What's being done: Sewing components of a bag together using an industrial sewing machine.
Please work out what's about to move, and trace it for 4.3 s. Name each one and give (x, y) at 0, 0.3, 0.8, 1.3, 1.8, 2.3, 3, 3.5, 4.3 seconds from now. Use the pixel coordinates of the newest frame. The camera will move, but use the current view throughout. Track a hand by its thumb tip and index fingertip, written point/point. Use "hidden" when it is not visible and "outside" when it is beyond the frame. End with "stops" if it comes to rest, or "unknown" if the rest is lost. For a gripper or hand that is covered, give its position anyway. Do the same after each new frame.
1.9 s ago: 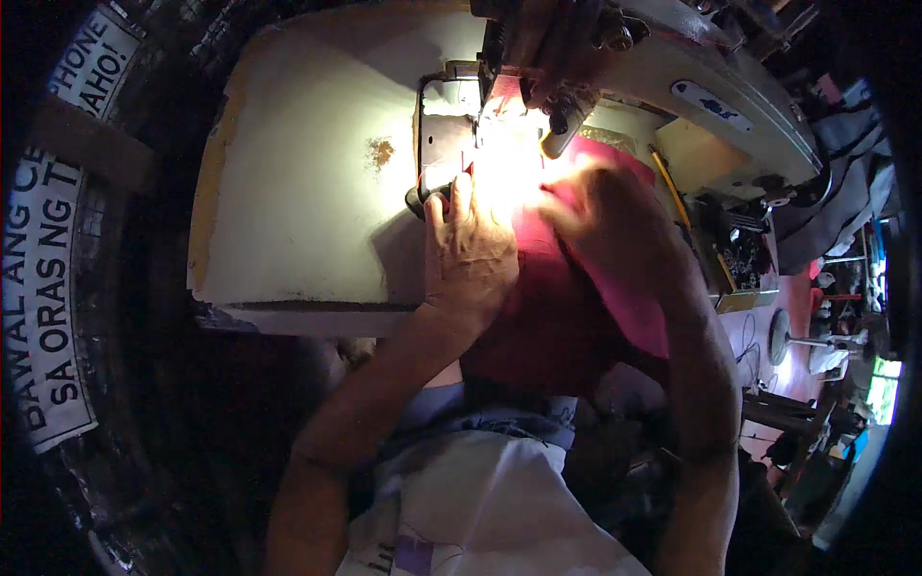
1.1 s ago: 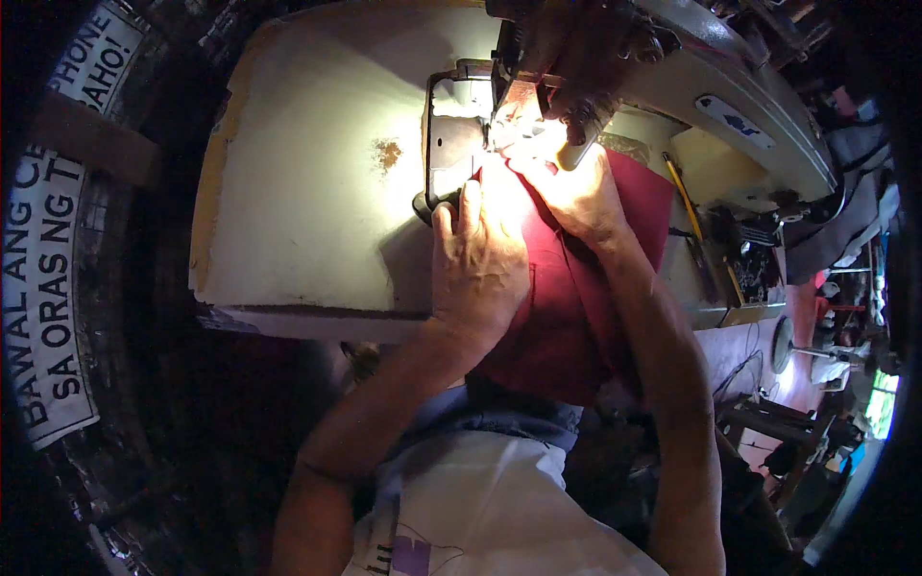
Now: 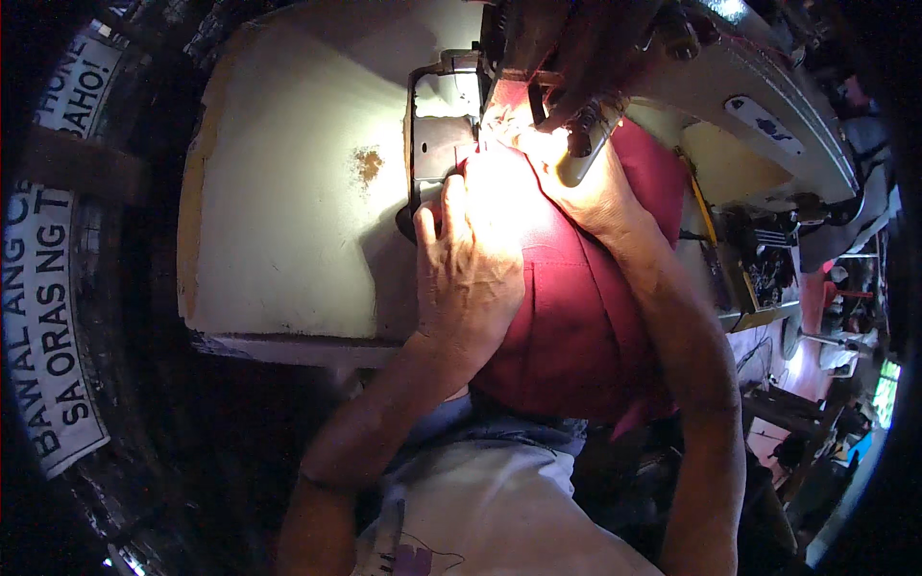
large maroon fabric panel with pocket: (569, 274) (566, 275) (565, 274) (567, 270) (570, 266) (572, 265) (572, 267) (570, 265) (576, 256)
left hand: (505, 234)/(495, 205) (499, 232)/(486, 207) (499, 231)/(485, 189) (500, 229)/(484, 183) (501, 226)/(484, 174) (499, 225)/(486, 175) (511, 216)/(495, 155) (507, 215)/(497, 166) (495, 215)/(486, 177)
right hand: (526, 144)/(517, 138) (522, 149)/(518, 145) (522, 152)/(517, 136) (549, 146)/(545, 142) (748, 256)/(753, 242) (656, 260)/(675, 215) (530, 240)/(525, 197) (529, 234)/(527, 195) unknown

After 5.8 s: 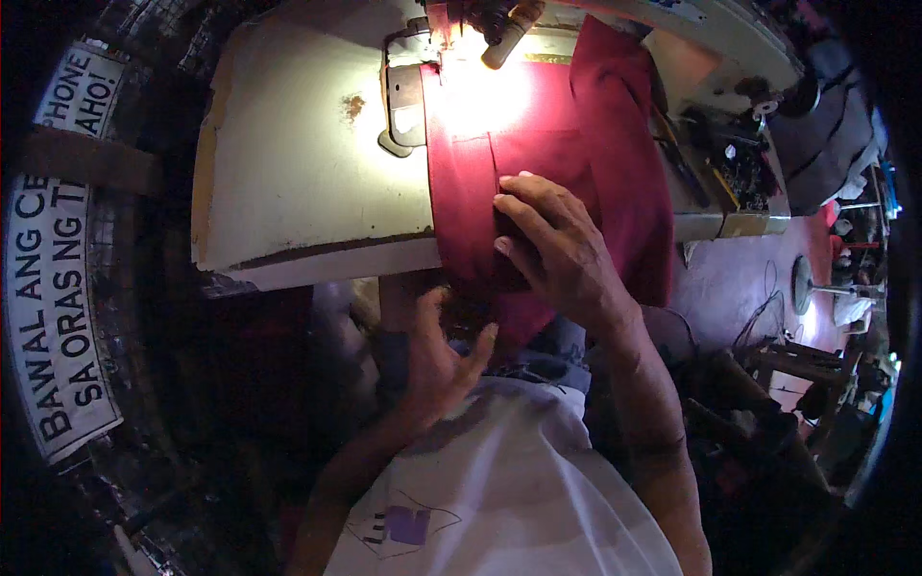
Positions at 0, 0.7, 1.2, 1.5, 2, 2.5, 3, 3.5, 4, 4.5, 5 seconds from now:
large maroon fabric panel with pocket: (545, 170) (541, 185) (537, 180) (537, 196) (535, 200) (534, 199) (541, 188) (544, 187) (542, 180) stops
left hand: (493, 320)/(448, 281) (428, 276)/(435, 258) (462, 305)/(426, 269) (463, 332)/(460, 287) (456, 334)/(450, 284) (458, 313)/(466, 278) (474, 278)/(475, 270) (479, 284)/(475, 274) (451, 191)/(425, 155) (444, 169)/(432, 140) (431, 212)/(458, 159)
right hand: (512, 240)/(507, 204) (508, 238)/(503, 202) (533, 283)/(489, 214) (530, 283)/(490, 224) (530, 299)/(490, 223) (524, 302)/(485, 228) (505, 281)/(488, 213) (492, 211)/(475, 158) (489, 216)/(470, 159) (492, 220)/(470, 160) (485, 156)/(494, 131)

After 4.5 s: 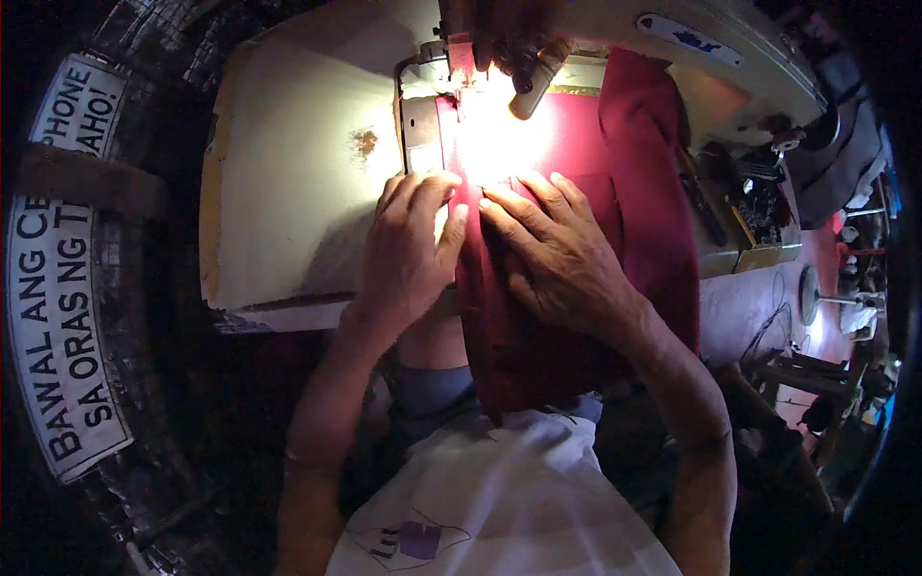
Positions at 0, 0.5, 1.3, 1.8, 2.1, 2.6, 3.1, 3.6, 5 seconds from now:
large maroon fabric panel with pocket: (562, 223) (558, 225) (567, 224) (566, 224) (577, 220) (586, 237) (570, 263) (579, 257) (560, 233)
maroon fabric strip with black zipper: hidden hidden hidden hidden hidden hidden (750, 502) (733, 492) (769, 531)
left hand: (463, 215)/(451, 184) (449, 257)/(478, 205) (458, 263)/(495, 230) (453, 263)/(488, 229) (556, 238)/(570, 206) (583, 232)/(589, 185) (540, 181)/(547, 139) (553, 189)/(560, 151) (642, 444)/(684, 401)
right hand: (512, 267)/(490, 207) (505, 200)/(514, 173) (506, 207)/(502, 169) (619, 222)/(627, 177) (651, 150)/(676, 126) (627, 118)/(636, 110) (542, 144)/(556, 118) (722, 487)/(746, 479) (768, 529)/(775, 525)

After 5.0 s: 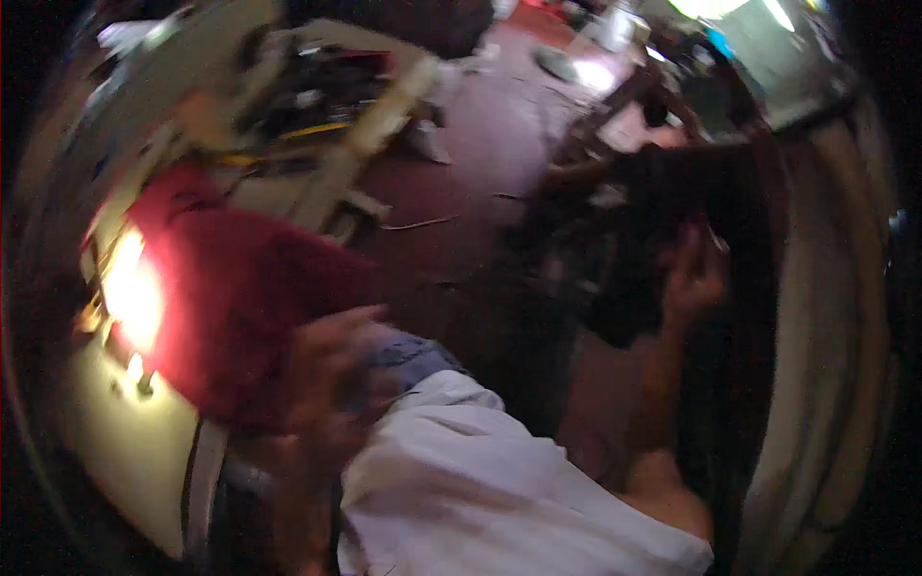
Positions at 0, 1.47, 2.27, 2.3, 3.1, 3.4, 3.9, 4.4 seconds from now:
maroon fabric strip with black zipper: (693, 238) (145, 371) (132, 328) (129, 330) (112, 345) (115, 361) (175, 388) (195, 400)
left hand: (387, 374)/(363, 313) (247, 424)/(213, 384) (188, 296)/(187, 307) (187, 296)/(186, 307) (190, 304)/(158, 300) (196, 327)/(168, 311) (286, 389)/(253, 378) (295, 407)/(259, 382)
right hand: (691, 237)/(695, 225) (204, 301)/(163, 250) (196, 268)/(188, 264) (192, 282)/(185, 273) (171, 269)/(147, 242) (174, 248)/(173, 240) (222, 255)/(226, 247) (236, 264)/(231, 260)

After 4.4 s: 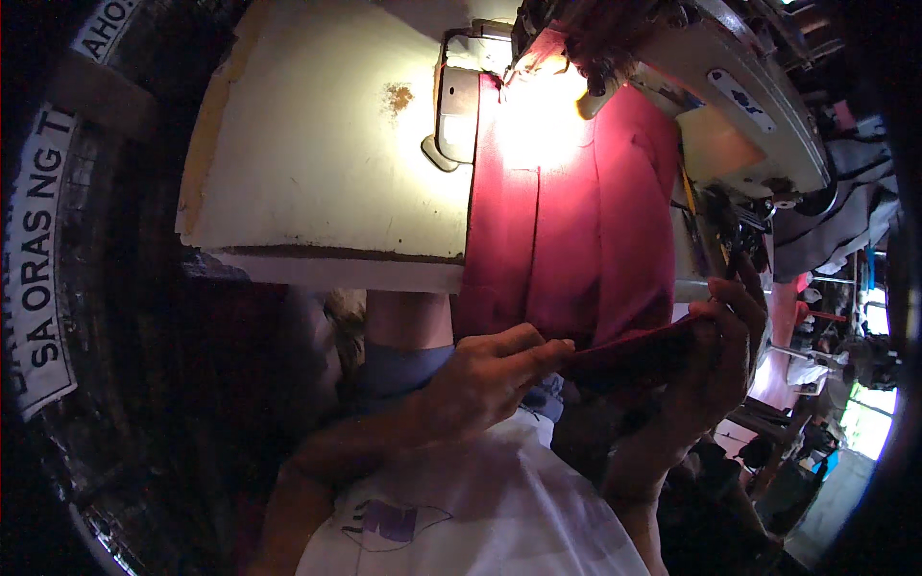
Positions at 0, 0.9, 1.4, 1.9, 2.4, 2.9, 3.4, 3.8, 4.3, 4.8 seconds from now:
large maroon fabric panel with pocket: (565, 219) (565, 219) (567, 224) (568, 223) (569, 218) (566, 211) (562, 208) (566, 207) (604, 234) (592, 240)
maroon fabric strip with black zipper: (634, 354) (602, 302) (593, 296) (596, 293) (601, 278) (569, 269) (556, 265) (591, 252) (550, 231) (537, 241)
left hand: (541, 373)/(572, 343) (510, 291)/(527, 259) (464, 253)/(490, 235) (456, 258)/(475, 249) (449, 252)/(477, 248) (451, 250)/(481, 249) (456, 249)/(489, 243) (475, 255)/(498, 245) (461, 269)/(500, 251) (456, 268)/(500, 246)
right hand: (707, 316)/(700, 300) (664, 253)/(653, 241) (584, 261)/(572, 225) (591, 249)/(584, 227) (645, 252)/(658, 235) (604, 249)/(604, 237) (586, 255)/(585, 240) (597, 290)/(600, 270) (555, 341)/(552, 294) (525, 202)/(520, 161)

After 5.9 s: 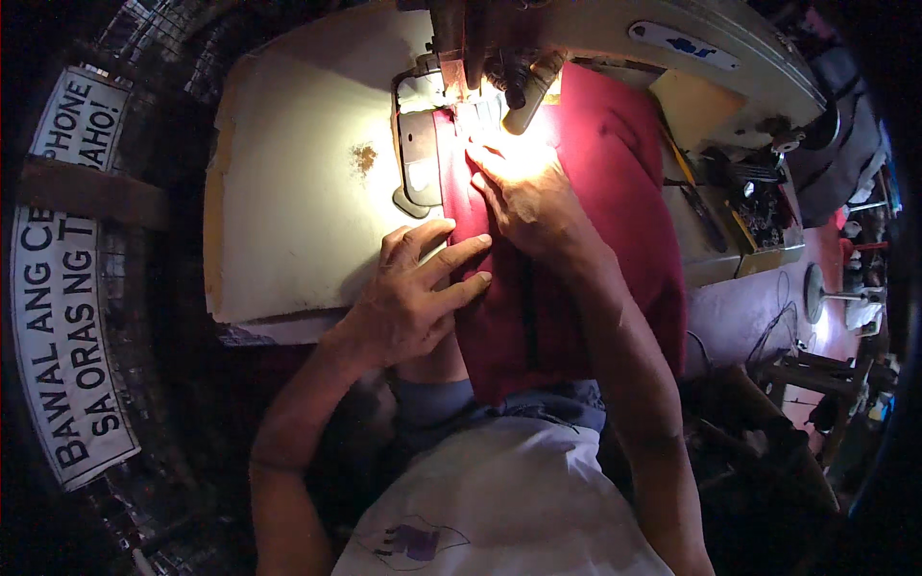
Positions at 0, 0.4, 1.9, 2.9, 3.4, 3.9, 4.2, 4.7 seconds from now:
maroon fabric strip with black zipper: (524, 259) (528, 262) (520, 244) stops
left hand: (445, 310)/(486, 277) (466, 249)/(475, 218) (463, 185)/(461, 164) (452, 161)/(448, 158) (458, 159)/(450, 160) (460, 169)/(450, 171) (467, 189)/(462, 176) (457, 194)/(458, 162)
right hand: (479, 177)/(471, 145) (484, 194)/(477, 152) (487, 146)/(484, 126) (485, 119)/(496, 129) (487, 119)/(496, 129) (476, 165)/(484, 159) (493, 184)/(475, 160) (503, 193)/(466, 156)

